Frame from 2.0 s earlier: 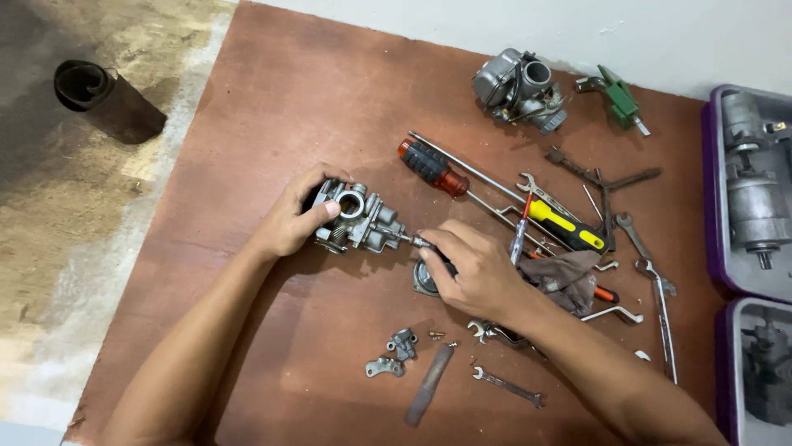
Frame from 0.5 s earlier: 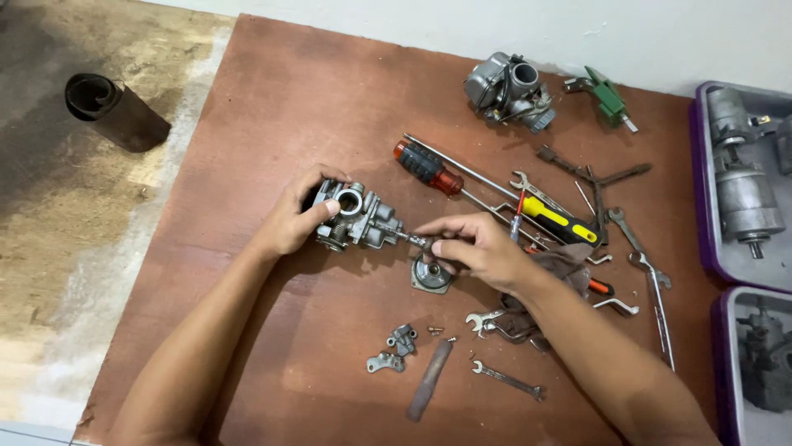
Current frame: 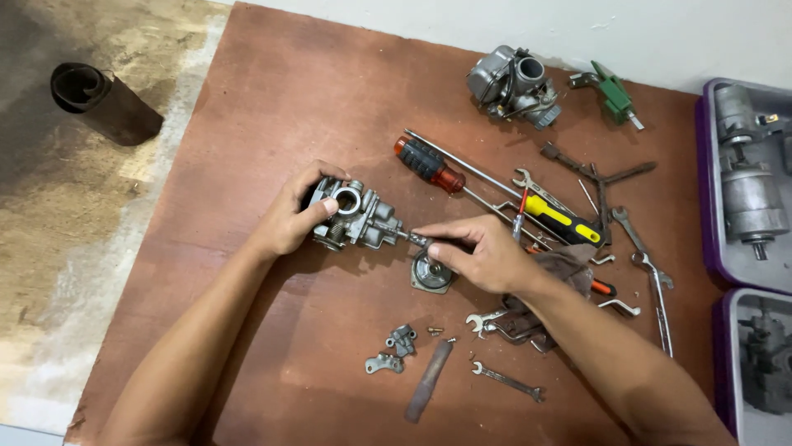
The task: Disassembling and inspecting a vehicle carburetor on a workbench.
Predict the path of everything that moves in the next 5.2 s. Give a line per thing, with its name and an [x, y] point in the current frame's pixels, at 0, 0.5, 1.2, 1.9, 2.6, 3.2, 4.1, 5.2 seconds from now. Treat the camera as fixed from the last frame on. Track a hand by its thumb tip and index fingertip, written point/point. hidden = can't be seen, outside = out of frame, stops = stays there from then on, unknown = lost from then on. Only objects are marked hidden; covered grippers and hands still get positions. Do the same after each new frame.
right hand: [435, 252]/[418, 233] [423, 250]/[416, 235] [417, 243]/[420, 234] [414, 239]/[421, 228] [425, 244]/[418, 249] [416, 258]/[421, 238] [423, 253]/[415, 246] [420, 257]/[412, 235]

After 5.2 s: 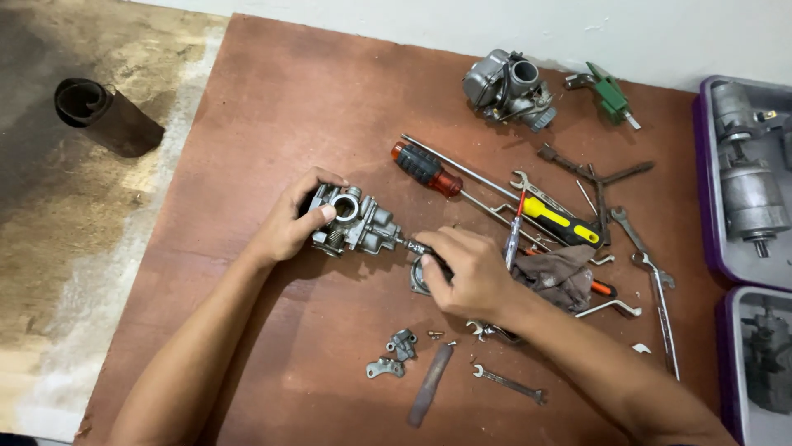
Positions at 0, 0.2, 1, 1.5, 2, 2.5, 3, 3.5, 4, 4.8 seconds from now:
stubby dark-handled screwdriver: [428, 251] [428, 250] [414, 247] [421, 249] [415, 247] [432, 250] [426, 255] [396, 237] [392, 233] [434, 252]
right hand: [421, 261]/[413, 240] [426, 260]/[412, 240] [421, 252]/[405, 230] [421, 252]/[410, 254] [416, 251]/[409, 230] [430, 261]/[410, 235] [418, 257]/[421, 243] [382, 244]/[382, 229] [378, 243]/[377, 224] [430, 263]/[419, 251]

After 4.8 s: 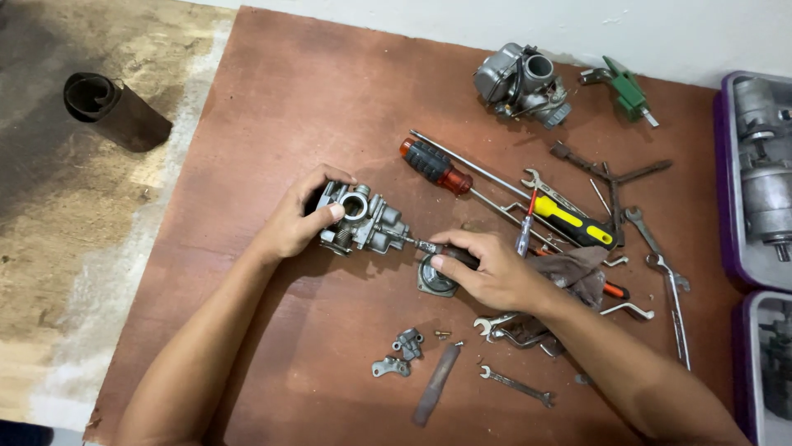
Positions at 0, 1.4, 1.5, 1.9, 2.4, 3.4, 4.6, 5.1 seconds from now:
left hand: [345, 216]/[356, 186] [343, 215]/[355, 184] [343, 215]/[355, 184] [342, 213]/[353, 183] [342, 211]/[354, 182] [324, 192]/[360, 160] [388, 179]/[369, 189] [383, 180]/[378, 187]

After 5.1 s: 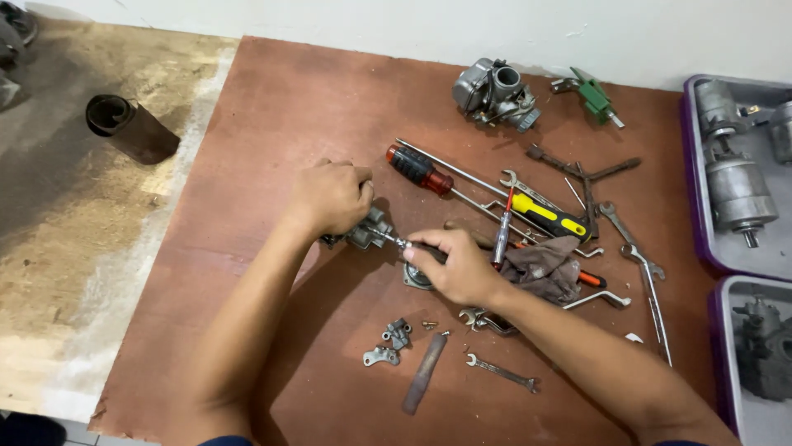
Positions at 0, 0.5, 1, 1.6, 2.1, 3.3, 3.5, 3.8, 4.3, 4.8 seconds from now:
right hand: [406, 256]/[401, 247] [410, 253]/[398, 242] [406, 256]/[394, 228] [409, 254]/[399, 235] [402, 259]/[392, 233] [403, 245]/[403, 230] [400, 247]/[400, 229] [414, 248]/[401, 231] [405, 247]/[407, 236] [411, 241]/[408, 229]

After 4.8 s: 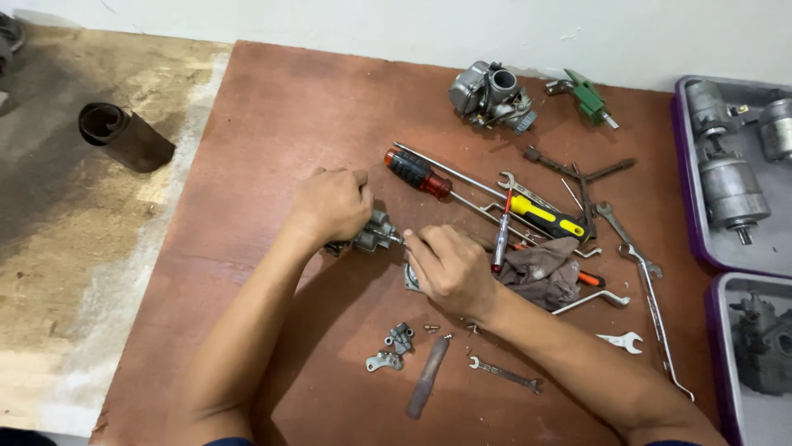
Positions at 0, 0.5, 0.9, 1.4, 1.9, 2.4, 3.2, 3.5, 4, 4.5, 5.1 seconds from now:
stubby dark-handled screwdriver: [405, 244] [417, 251] [407, 249] [415, 250] [419, 249] [415, 252] [390, 231] [386, 231] [397, 226] [390, 222] [390, 221]
right hand: [409, 245]/[406, 232] [414, 244]/[399, 238] [407, 255]/[401, 237] [409, 260]/[400, 244] [413, 253]/[403, 248] [403, 248]/[407, 237] [375, 237]/[380, 233] [372, 238]/[375, 230] [383, 236]/[383, 225] [370, 232]/[385, 237] [372, 235]/[385, 231]

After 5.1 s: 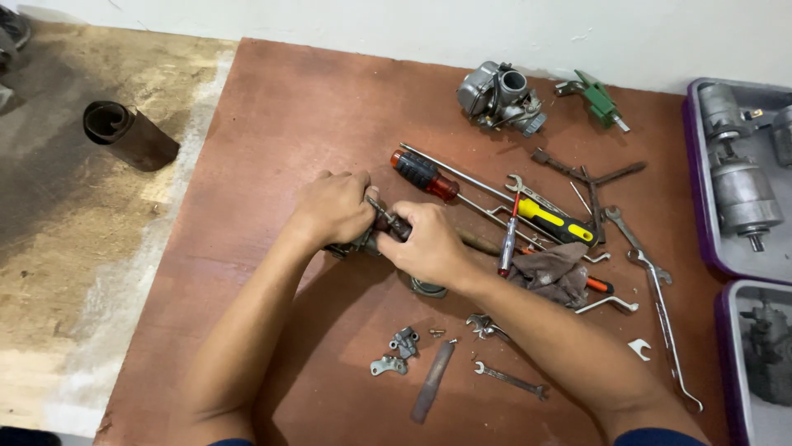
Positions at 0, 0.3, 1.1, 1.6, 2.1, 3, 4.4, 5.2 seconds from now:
stubby dark-handled screwdriver: [396, 223] [397, 224] [397, 225] [399, 228] [399, 228] [399, 230] [436, 332] [437, 262]
left hand: [371, 192]/[361, 201] [372, 192]/[361, 202] [371, 193]/[362, 200] [371, 192]/[362, 200] [373, 195]/[362, 203] [373, 195]/[362, 202] [367, 209]/[353, 217] [367, 193]/[352, 206]
right hand: [378, 237]/[391, 233] [381, 234]/[388, 231] [378, 236]/[394, 235] [379, 236]/[390, 234] [378, 237]/[394, 237] [382, 234]/[390, 235] [431, 342]/[438, 336] [411, 276]/[410, 239]

